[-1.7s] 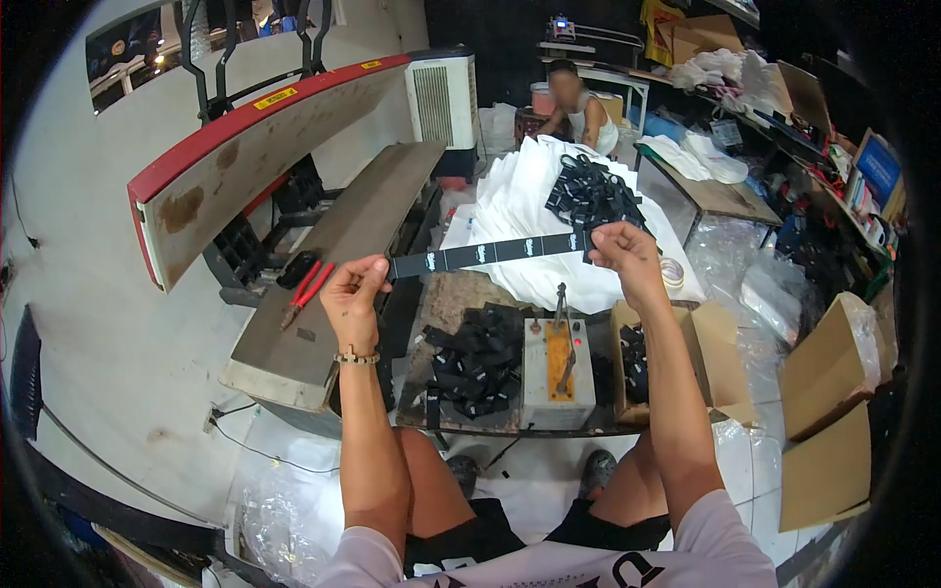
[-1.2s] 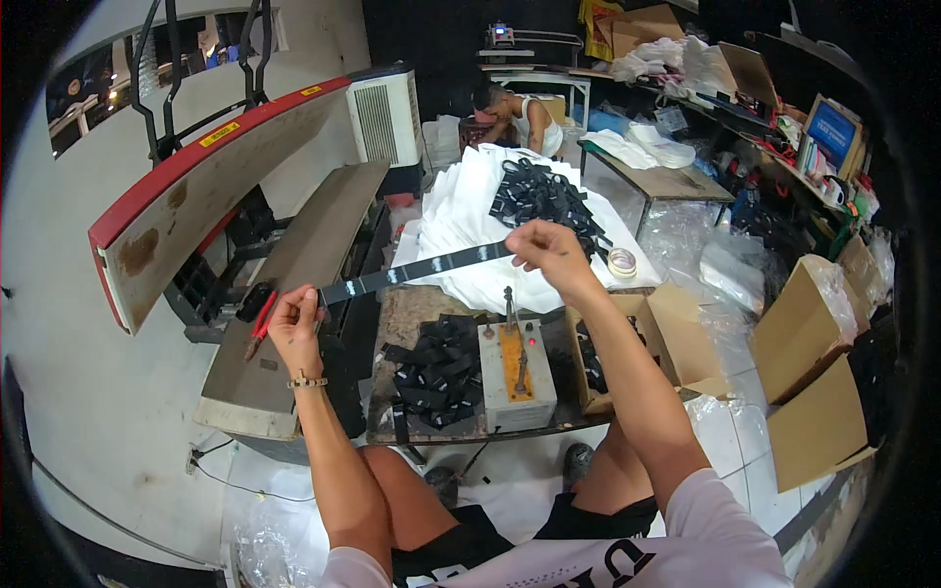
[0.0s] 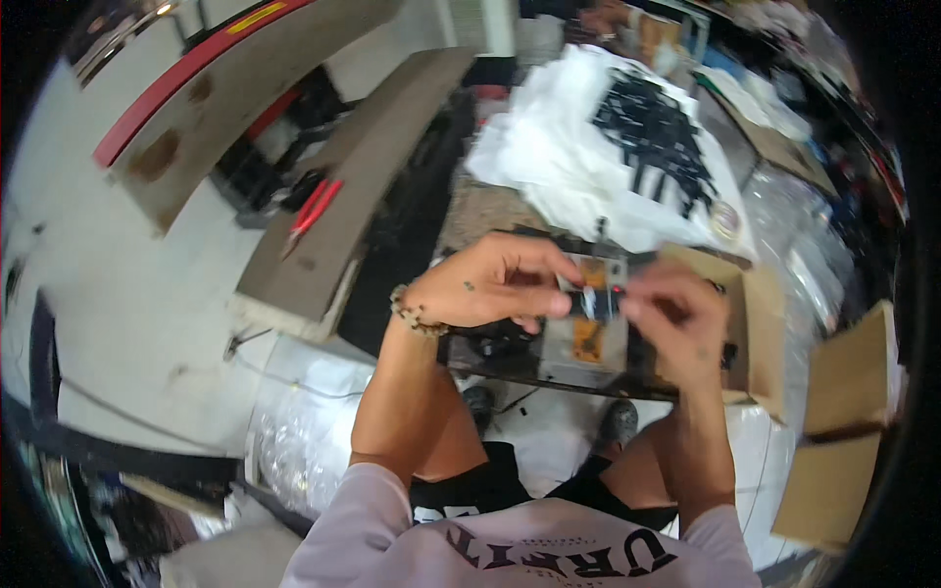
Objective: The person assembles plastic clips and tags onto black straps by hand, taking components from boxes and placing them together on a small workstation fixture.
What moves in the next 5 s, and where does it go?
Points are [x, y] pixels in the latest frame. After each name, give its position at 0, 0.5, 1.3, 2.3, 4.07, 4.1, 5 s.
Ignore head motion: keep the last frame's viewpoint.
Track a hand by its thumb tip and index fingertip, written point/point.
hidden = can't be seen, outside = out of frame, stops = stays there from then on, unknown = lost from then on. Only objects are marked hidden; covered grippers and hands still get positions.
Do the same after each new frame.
black printed label strip: [593, 303] [441, 473] [481, 459] [492, 450] [504, 417] [505, 417] [500, 445]
small metal razor blade: [306, 263] [306, 263] [306, 258] [545, 237] [598, 238] [600, 270] [562, 272]
left hand: [558, 304]/[568, 283] [294, 265]/[291, 256] [299, 258]/[292, 245] [530, 239]/[532, 226] [584, 265]/[589, 263] [585, 265]/[590, 262] [550, 282]/[549, 277]
right hand: [628, 304]/[631, 290] [484, 489]/[461, 482] [505, 454]/[490, 449] [509, 440]/[504, 433] [512, 403]/[513, 401] [513, 402]/[514, 400] [513, 443]/[503, 440]

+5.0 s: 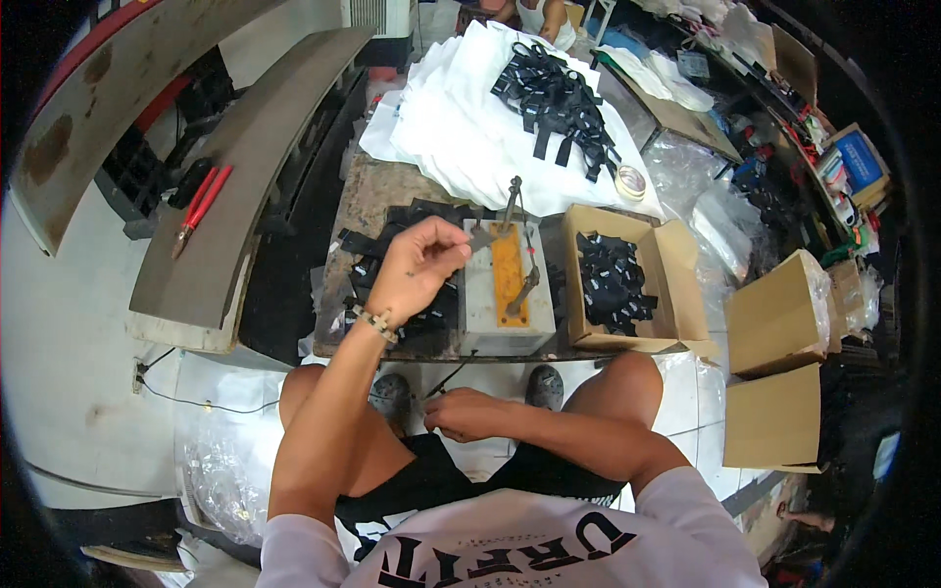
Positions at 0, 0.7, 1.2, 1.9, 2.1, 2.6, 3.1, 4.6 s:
black printed label strip: [434, 431] [428, 408] [418, 392] hidden hidden hidden hidden hidden
small metal razor blade: [479, 238] [508, 253] [505, 230] [496, 226] [487, 266] [477, 194] hidden hidden
left hand: [468, 249]/[466, 244] [503, 242]/[499, 240] [494, 230]/[489, 226] [483, 231]/[478, 226] [473, 269]/[471, 260] [470, 216]/[461, 213] [464, 246]/[455, 245] [466, 210]/[460, 212]
right hand: [446, 427]/[435, 425] [448, 418]/[440, 415] [445, 401]/[435, 392] [439, 385]/[442, 376] [441, 383]/[437, 370] [432, 388]/[438, 378] [423, 381]/[433, 374] [410, 381]/[409, 381]

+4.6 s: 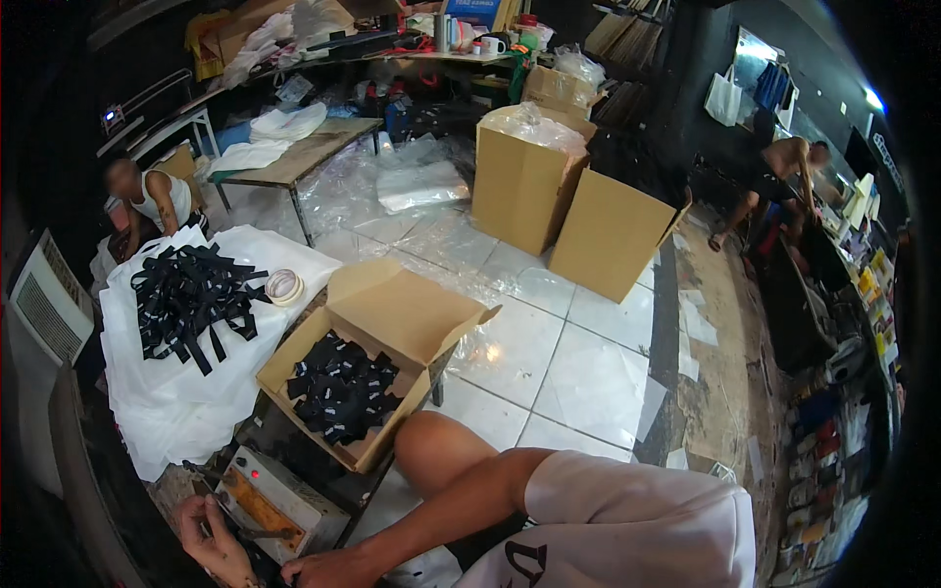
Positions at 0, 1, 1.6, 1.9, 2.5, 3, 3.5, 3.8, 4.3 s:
left hand: [203, 500]/[204, 502] [206, 505]/[202, 509] [207, 504]/[210, 509] [211, 506]/[213, 510] [193, 504]/[180, 495] [158, 507]/[140, 489] [190, 514]/[176, 502] [197, 515]/[183, 501] [193, 516]/[183, 506]

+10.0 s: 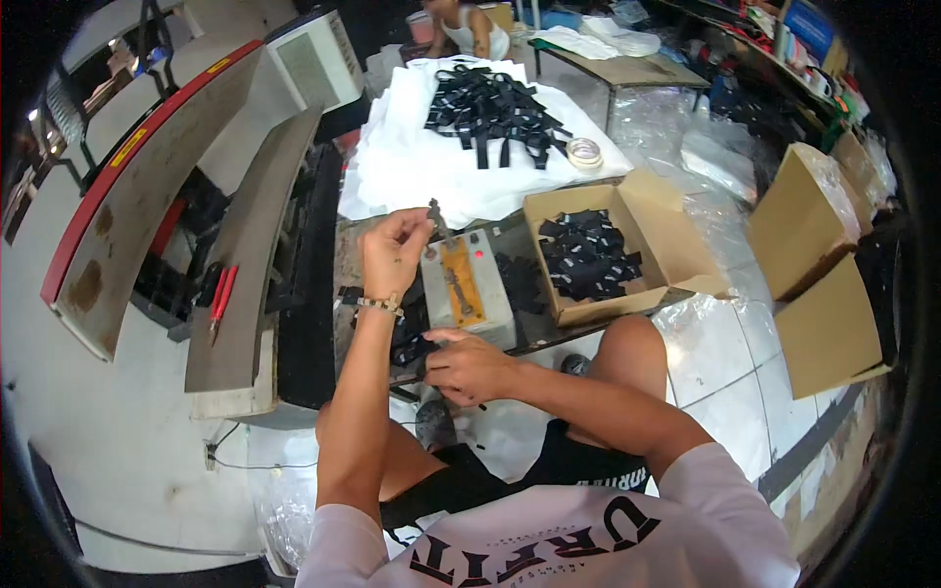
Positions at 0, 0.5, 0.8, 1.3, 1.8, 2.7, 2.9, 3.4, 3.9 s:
small metal razor blade: [435, 218] [453, 246] [392, 245] [411, 232] [448, 246] [442, 225] [452, 249] [458, 248] hidden
left hand: [430, 228]/[427, 220] [436, 256]/[435, 243] [384, 245]/[382, 231] [408, 248]/[405, 232] [427, 245]/[430, 240] [423, 227]/[425, 226] [436, 240]/[440, 236] [445, 230]/[447, 221] [451, 229]/[451, 226]

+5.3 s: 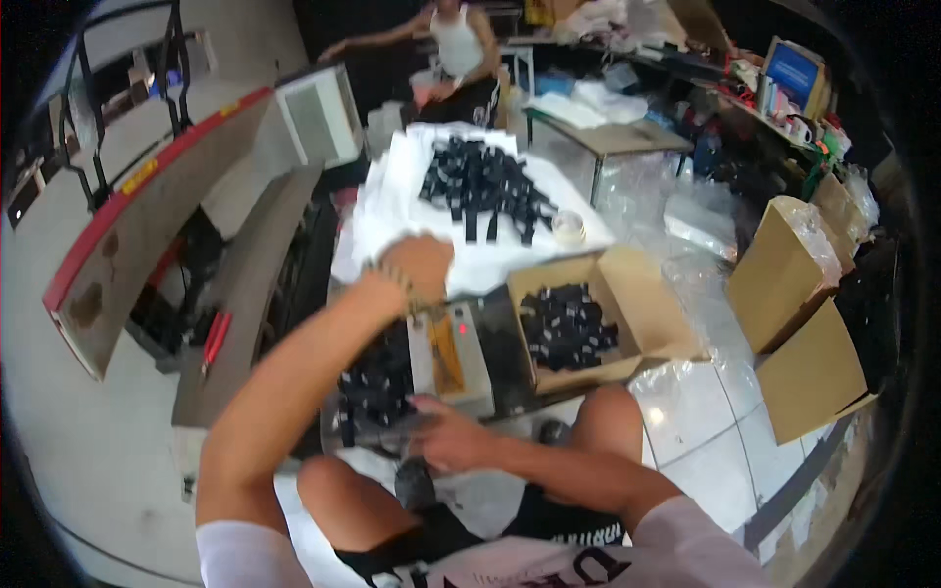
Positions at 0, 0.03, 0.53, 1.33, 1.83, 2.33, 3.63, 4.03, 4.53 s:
small metal razor blade: hidden hidden [414, 292] [438, 301] [441, 328] [436, 306] [441, 327] [440, 334] [439, 342]
left hand: [437, 296]/[434, 282] [431, 287]/[426, 272] [409, 302]/[410, 298] [433, 308]/[429, 303] [431, 335]/[430, 327] [428, 315]/[427, 306] [429, 336]/[428, 329] [430, 340]/[427, 331] [426, 347]/[427, 338]
right hand: [434, 453]/[432, 453] [434, 456]/[432, 455] [436, 451]/[434, 451] [436, 443]/[433, 438] [432, 438]/[428, 431] [435, 437]/[431, 430] stops

